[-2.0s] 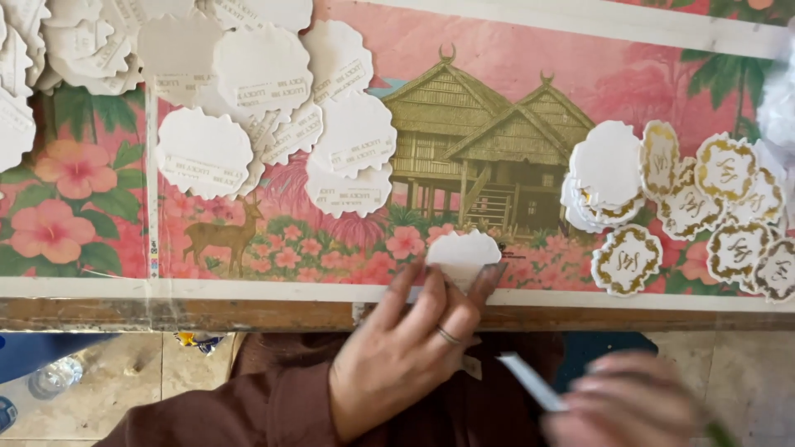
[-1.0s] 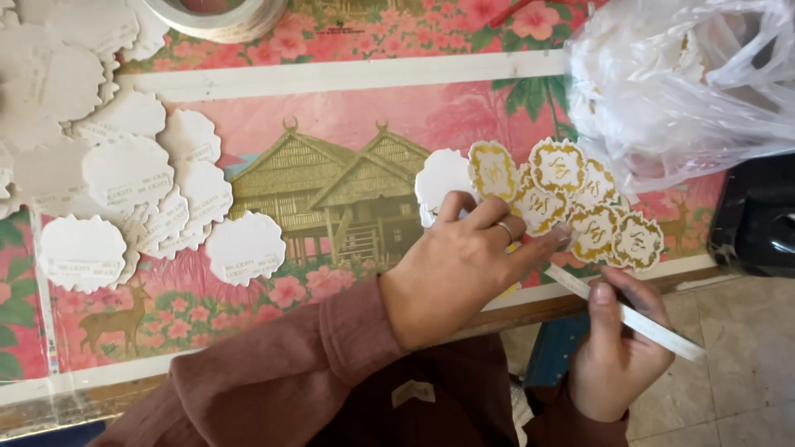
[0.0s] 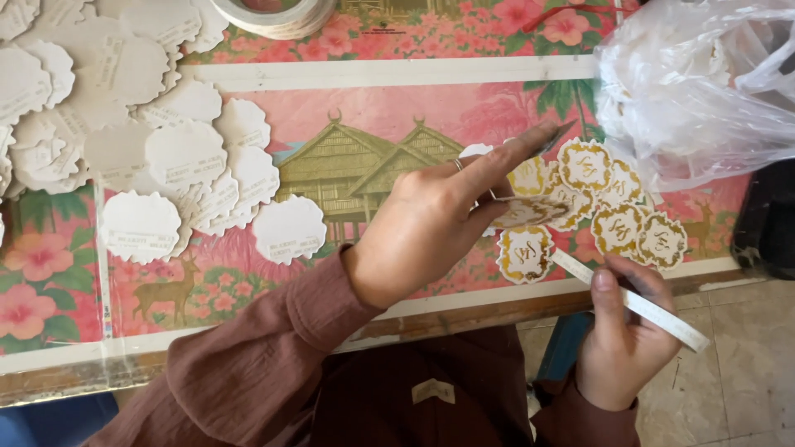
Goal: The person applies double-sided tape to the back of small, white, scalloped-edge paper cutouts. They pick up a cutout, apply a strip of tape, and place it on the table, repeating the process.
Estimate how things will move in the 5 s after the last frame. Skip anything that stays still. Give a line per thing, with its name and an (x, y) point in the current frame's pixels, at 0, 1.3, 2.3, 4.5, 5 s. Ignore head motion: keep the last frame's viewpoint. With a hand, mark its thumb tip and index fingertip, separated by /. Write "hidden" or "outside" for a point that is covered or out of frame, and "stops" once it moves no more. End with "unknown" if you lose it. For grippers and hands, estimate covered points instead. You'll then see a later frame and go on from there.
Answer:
thin, nearly empty tape roll: (640, 304) (526, 309) (473, 332) hidden hidden
small cutter blade: (558, 134) (414, 317) (392, 310) (417, 396) (292, 189)
scalloped paper cutout: (528, 211) (400, 293) (404, 290) (365, 313) hidden
pile of white taped cutouts: (189, 168) (189, 168) (189, 168) (189, 168) (164, 136)
left hand: (503, 199)/(543, 129) (373, 337)/(404, 310) (355, 335)/(385, 304) (372, 366)/(396, 404) (234, 223)/(280, 187)
right hand: (605, 271)/(613, 262) (454, 302)/(454, 282) (407, 305)/(404, 296) unknown

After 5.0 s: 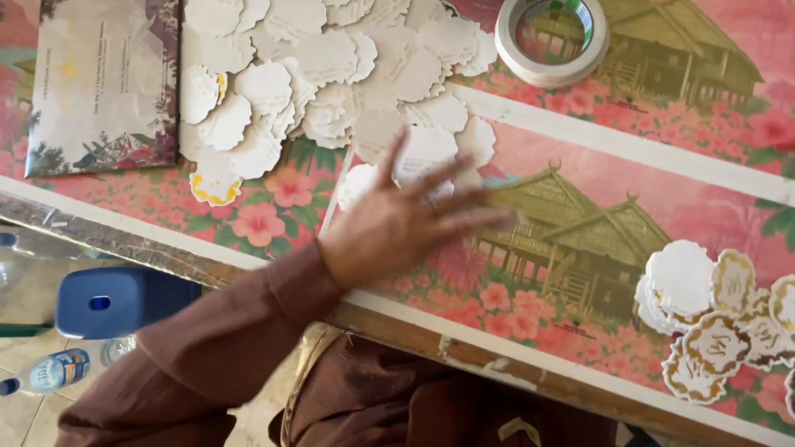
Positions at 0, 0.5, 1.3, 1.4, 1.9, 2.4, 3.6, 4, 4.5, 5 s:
full double-sided tape roll: (553, 30) (553, 30) (561, 28) (567, 35) (585, 309) (602, 334) (623, 350) (618, 350) (584, 361) outside
small cutter blade: (512, 220) (475, 127) outside (610, 20) (569, 223) (595, 260) (607, 264) (599, 265) (541, 260) hidden
pile of white taped cutouts: (416, 137) (338, 62) (307, 50) stops
left hand: (437, 226)/(512, 216) (438, 137)/(482, 120) (536, 70)/outside (553, 81)/outside (514, 314)/(551, 231) (552, 331)/(585, 268) (572, 355)/(596, 266) (549, 348)/(586, 277) (506, 337)/(540, 265) (643, 395)/(655, 287)

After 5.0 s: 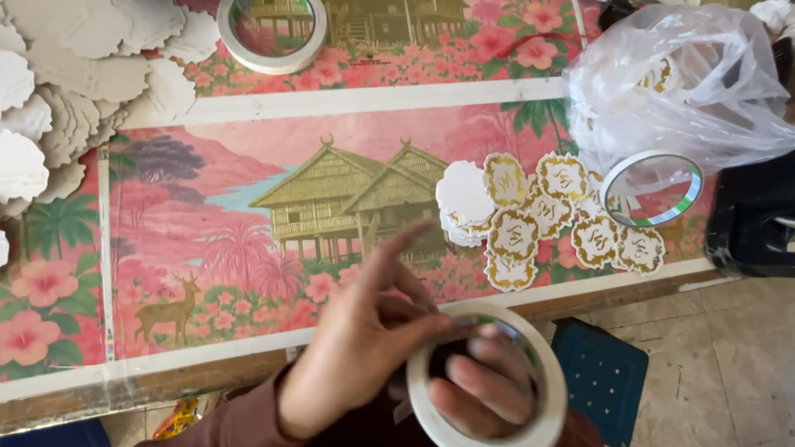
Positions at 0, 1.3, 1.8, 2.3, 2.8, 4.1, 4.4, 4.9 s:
full double-sided tape roll: (487, 379) (594, 330) (508, 329) (515, 323) (416, 310) (604, 313) (592, 346) (599, 368)
small cutter blade: hidden (398, 145) (301, 192) (313, 313) (293, 314) (240, 320) (305, 242) (487, 260)
scalloped paper cutout: (513, 235) (432, 259) (384, 272) (277, 299) (303, 282) (238, 279) (92, 202) (92, 202)
scalloped paper cutout: (511, 271) (511, 271) (511, 271) (511, 271) (511, 271) (511, 271) (512, 260) (495, 293)
left hand: (448, 319)/(423, 222) (414, 232)/(398, 129) (322, 290)/(312, 183) (282, 321)/(291, 303) (268, 349)/(278, 312) (226, 327)/(249, 307) (283, 270)/(293, 236) (456, 304)/(469, 252)
right hand: (411, 383)/(430, 379) (548, 265)/(561, 251) (431, 269)/(448, 270) (442, 271)/(462, 227) (340, 302)/(318, 264) (555, 242)/(566, 234) (505, 303)/(522, 259) (527, 298)/(535, 284)

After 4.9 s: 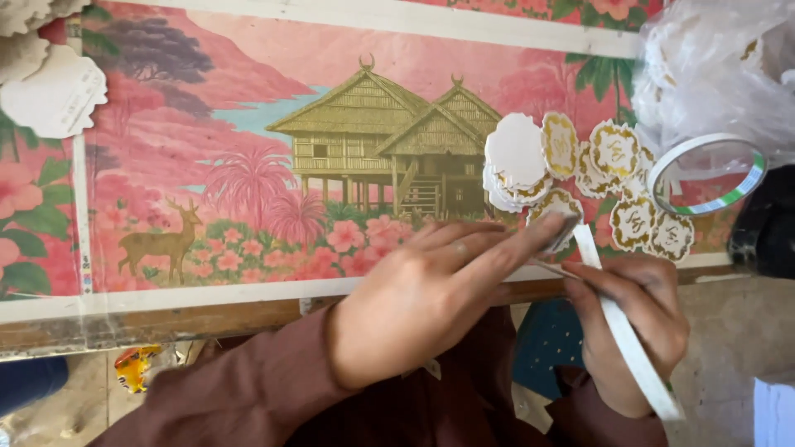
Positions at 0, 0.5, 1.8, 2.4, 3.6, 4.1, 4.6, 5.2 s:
full double-sided tape roll: (636, 354) (646, 329) (529, 278) (557, 332) (520, 286) (548, 263) (560, 245) (570, 263)
small cutter blade: (563, 231) (435, 108) (403, 216) hidden (424, 126) (450, 110) (407, 75) (393, 69)
scalloped paper cutout: (547, 267) (446, 215) (386, 203) (391, 203) hidden hidden hidden (489, 162)
scalloped paper cutout: hidden hidden hidden hidden (400, 219) (388, 262) stops
scalloped paper cutout: hidden hidden hidden hidden hidden (425, 193) (423, 206) (389, 213)
left hand: (508, 275)/(550, 219) (427, 213)/(434, 97) (346, 254)/(389, 211) (418, 257)/(416, 197) (375, 192)/(409, 118) (415, 183)/(438, 107) (389, 180)/(394, 68) (369, 200)/(372, 63)
right hand: (564, 274)/(576, 261) (599, 259)/(622, 232) (427, 217)/(423, 185) (502, 285)/(511, 268) (439, 223)/(446, 192) (449, 190)/(459, 180) (484, 191)/(479, 196) (508, 190)/(513, 184)

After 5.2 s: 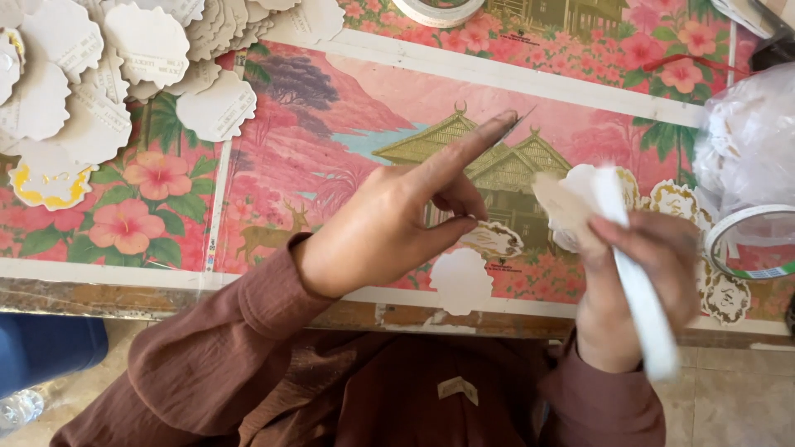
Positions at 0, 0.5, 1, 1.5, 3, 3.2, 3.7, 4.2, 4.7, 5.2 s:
full double-sided tape roll: (642, 304) (617, 324) (653, 304) (645, 309) (613, 307) (570, 302) (551, 278) (588, 354) (600, 342) (588, 332)
small cutter blade: (513, 124) (518, 147) (518, 229) (381, 39) (455, 241) (424, 230) (439, 231) (454, 245) (468, 258) (399, 171)
scalloped paper cutout: (565, 206) (551, 238) (408, 147) (254, 48) stops
scalloped paper cutout: (461, 281) (461, 281) (461, 281) (461, 281) (461, 281) (461, 281) (461, 281) (461, 281) (441, 245) (464, 258)
scalloped paper cutout: (489, 238) (481, 244) (451, 206) (448, 211) (410, 224) (404, 220) (409, 214) (418, 216) (372, 181) (372, 181)
left hand: (464, 226)/(502, 119) (461, 228)/(507, 140) (438, 225)/(501, 211) (338, 142)/(372, 66) (411, 263)/(442, 230) (385, 265)/(412, 219) (404, 269)/(431, 224) (444, 276)/(440, 204) (435, 313)/(465, 247) (428, 250)/(401, 169)
right hand: (587, 233)/(592, 228) (587, 243)/(590, 257) (588, 235)/(609, 225) (587, 231)/(584, 214) (527, 242)/(531, 216) (475, 248)/(474, 215) (458, 233)/(460, 195) (510, 287)/(516, 273) (524, 270)/(527, 253) (510, 278)/(506, 268)

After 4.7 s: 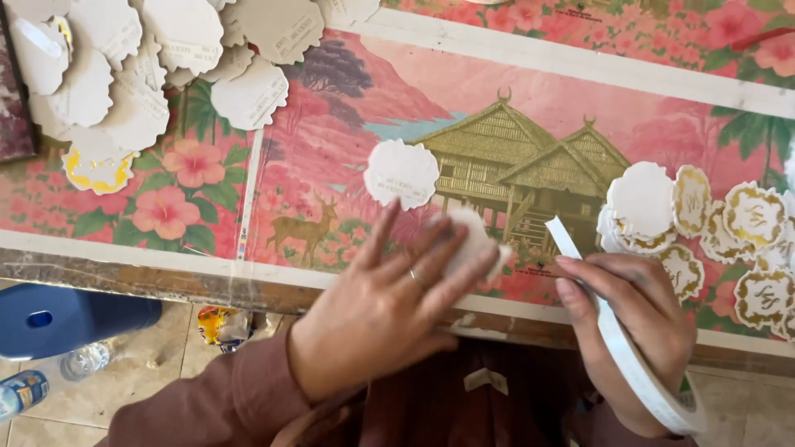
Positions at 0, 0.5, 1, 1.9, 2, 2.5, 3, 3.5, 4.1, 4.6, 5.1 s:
full double-sided tape roll: (646, 366) (632, 354) (644, 353) (604, 357) (595, 360) (596, 375) (766, 405) (767, 339) (674, 418) (676, 406) (656, 391)
small cutter blade: (499, 261) (428, 163) (437, 158) (478, 295) (477, 303) (478, 278) (578, 242) (730, 187) (584, 231) (562, 208) (554, 209)
scalloped paper cutout: (470, 243) (494, 260) (513, 243) (470, 250) (470, 249) (471, 251) (383, 142) (361, 126) stops
scalloped paper cutout: (401, 173) (401, 173) (401, 173) (401, 173) (401, 173) (401, 173) (321, 115) (300, 97) stops
scalloped paper cutout: (691, 200) (691, 200) (691, 200) (691, 200) (691, 200) (691, 200) (691, 200) (702, 196) (579, 302) (578, 286) (552, 282)
scalloped paper cutout: hidden hidden hidden hidden hidden hidden hidden hidden (565, 272) (506, 258) (515, 298)
left hand: (459, 315)/(496, 250) (454, 251)/(431, 159) (484, 280)/(430, 152) (433, 312)/(466, 286) (438, 315)/(468, 288) (496, 343)/(474, 273) (406, 213)/(409, 158) (667, 211)/(741, 169) (544, 274)/(591, 230) (488, 233)/(563, 206) (530, 286)/(549, 206)
right hand: (562, 277)/(566, 258) (544, 285)/(541, 273) (549, 267)/(546, 273) (509, 281)/(510, 243) (507, 280)/(506, 245) (526, 296)/(538, 279) (728, 310)/(749, 291) (703, 233)/(718, 215) (595, 317)/(607, 320) (610, 304)/(619, 301) (576, 305)/(598, 288)

